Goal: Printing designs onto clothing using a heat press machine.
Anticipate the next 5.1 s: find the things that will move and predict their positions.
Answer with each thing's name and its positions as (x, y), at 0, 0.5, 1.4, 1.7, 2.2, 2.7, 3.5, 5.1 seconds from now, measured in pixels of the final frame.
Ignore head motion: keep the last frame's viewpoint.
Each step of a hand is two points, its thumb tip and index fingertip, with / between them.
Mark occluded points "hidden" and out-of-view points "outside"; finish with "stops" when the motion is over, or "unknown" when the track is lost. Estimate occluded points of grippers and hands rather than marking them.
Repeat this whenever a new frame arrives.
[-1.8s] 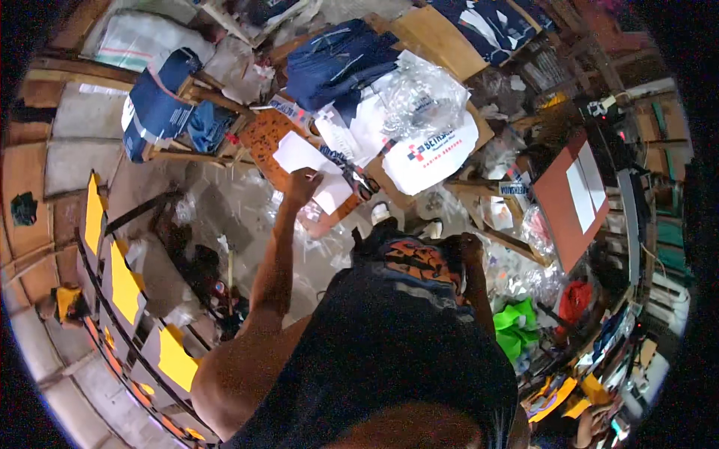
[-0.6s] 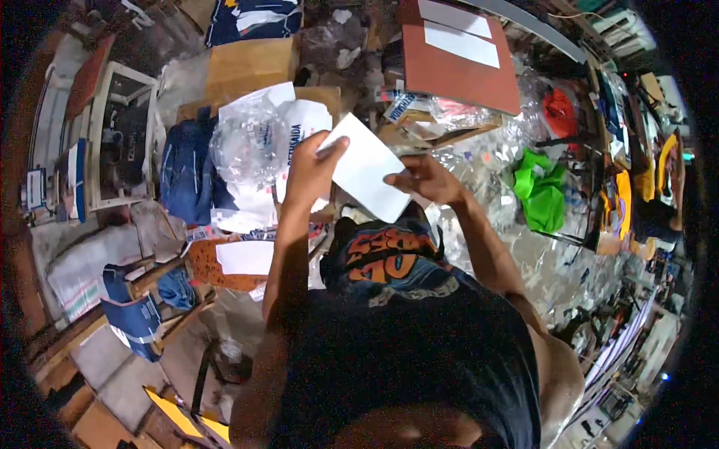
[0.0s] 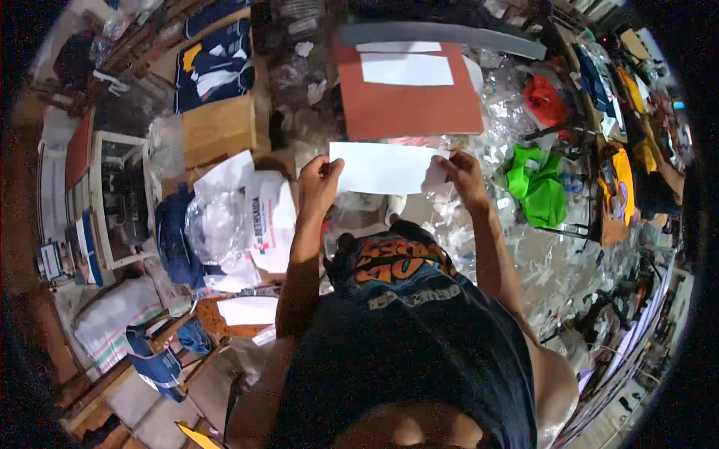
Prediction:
white fabric panel: (385, 168) (417, 117) (417, 113) (409, 108) stops
left hand: (340, 158)/(336, 163) (373, 119)/(360, 108) (399, 111)/(380, 86) (388, 94)/(372, 74) (384, 95)/(373, 76) (385, 99)/(374, 76) (395, 128)/(383, 106) (284, 309)/(268, 305)
right hand: (437, 159)/(441, 164) (449, 107)/(453, 97) (432, 114)/(435, 91) (419, 98)/(422, 78) (420, 99)/(419, 79) (424, 99)/(422, 78) (436, 121)/(429, 101) (421, 238)/(417, 234)

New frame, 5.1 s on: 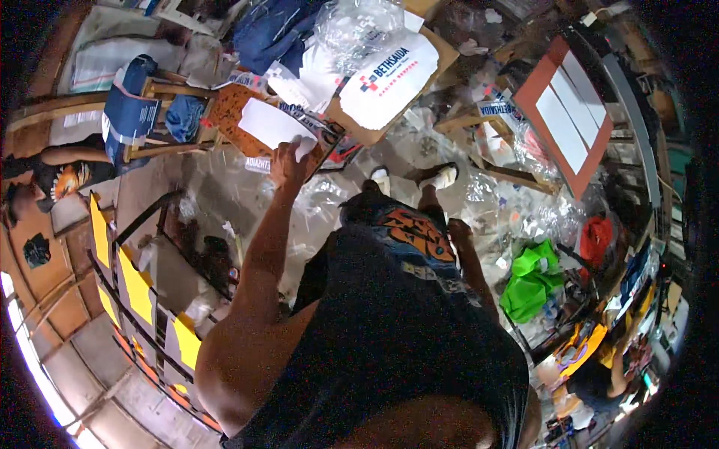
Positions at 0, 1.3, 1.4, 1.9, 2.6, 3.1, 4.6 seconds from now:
left hand: (308, 155)/(299, 138) (295, 135)/(291, 129) (296, 137)/(299, 133) (311, 152)/(310, 139) (309, 149)/(308, 139) (303, 138)/(300, 138) (311, 147)/(311, 138)
right hand: (449, 222)/(448, 218) (451, 236)/(449, 232) (457, 240)/(455, 235) (453, 236)/(452, 232) (453, 230)/(450, 229) stops

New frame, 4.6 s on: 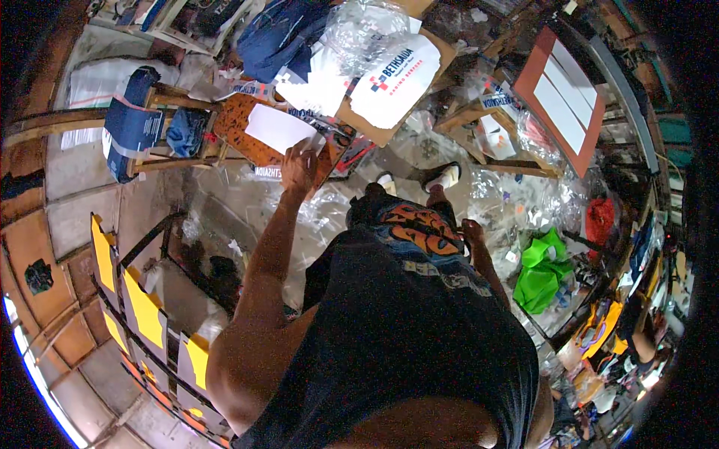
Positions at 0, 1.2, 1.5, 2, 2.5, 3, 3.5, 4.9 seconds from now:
left hand: (315, 156)/(313, 148) (302, 143)/(300, 140) (301, 147)/(305, 144) (315, 153)/(313, 146) (306, 146)/(303, 146) stops

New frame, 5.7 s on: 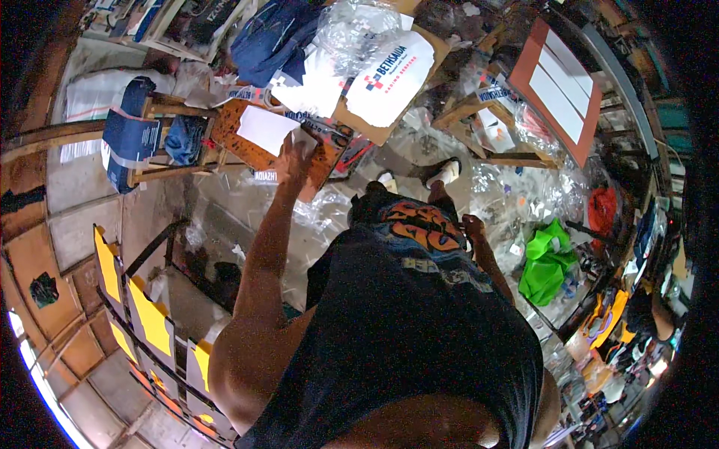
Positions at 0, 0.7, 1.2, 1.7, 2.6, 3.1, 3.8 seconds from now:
left hand: (303, 148)/(302, 143) (302, 148)/(297, 148) (299, 150)/(294, 147) (306, 150)/(305, 143) (295, 149)/(292, 148) (298, 149)/(295, 145) (321, 138)/(307, 123)

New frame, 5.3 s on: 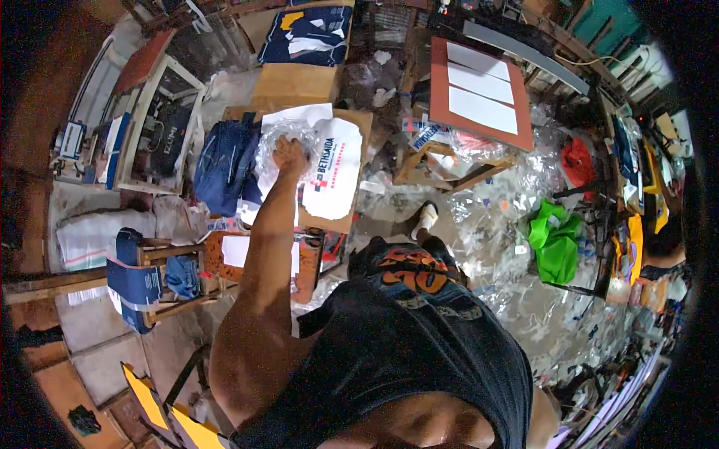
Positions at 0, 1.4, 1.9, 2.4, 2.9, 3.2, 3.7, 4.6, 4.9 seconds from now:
clear Bethsaida logo transfer film: hidden (244, 131) (385, 171) (432, 142) (485, 131) (492, 112) (489, 119) (485, 113) (488, 109)
clear Bethsaida logo transfer film: hidden (239, 127) (375, 167) (414, 145) (396, 147) (358, 160) hidden hidden hidden
left hand: (303, 156)/(293, 142) (245, 125)/(247, 125) (371, 150)/(371, 152) (416, 143)/(425, 140) (394, 142)/(398, 142) (368, 172)/(362, 164) (346, 179)/(344, 174) (353, 193)/(345, 188) (374, 158)/(386, 162)
right hand: (459, 267)/(451, 259) (453, 232)/(448, 236) (401, 181)/(396, 170) (442, 166)/(438, 166) (494, 138)/(491, 139) (502, 126)/(501, 117) (498, 145)/(499, 123) (471, 136)/(477, 117) (474, 130)/(477, 111)

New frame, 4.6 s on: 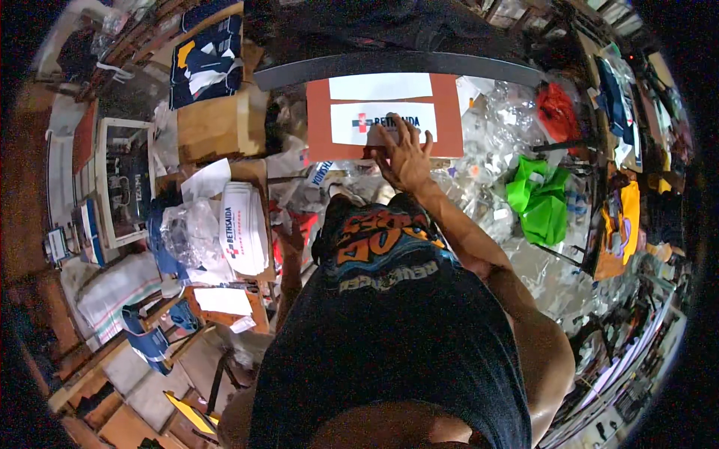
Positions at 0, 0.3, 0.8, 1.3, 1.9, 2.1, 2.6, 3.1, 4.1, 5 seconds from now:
clear Bethsaida logo transfer film: hidden hidden (330, 174) (352, 168) (361, 112) (376, 86) (380, 82) (379, 79) stops
left hand: (286, 221)/(280, 214) (284, 197)/(303, 189) (286, 151)/(342, 149) (332, 166)/(356, 167) (327, 152)/(321, 136) (298, 179)/(300, 166) (299, 226)/(310, 223) (323, 253)/(318, 252) (323, 253)/(320, 249) (303, 226)/(300, 223)
right hand: (376, 154)/(381, 125) (373, 150)/(375, 122) (355, 156)/(346, 146) (385, 144)/(375, 140) (397, 109)/(392, 101) (403, 76)/(403, 64) (409, 79)/(416, 60) (373, 103)/(379, 80) (367, 97)/(372, 75) (391, 144)/(393, 116)

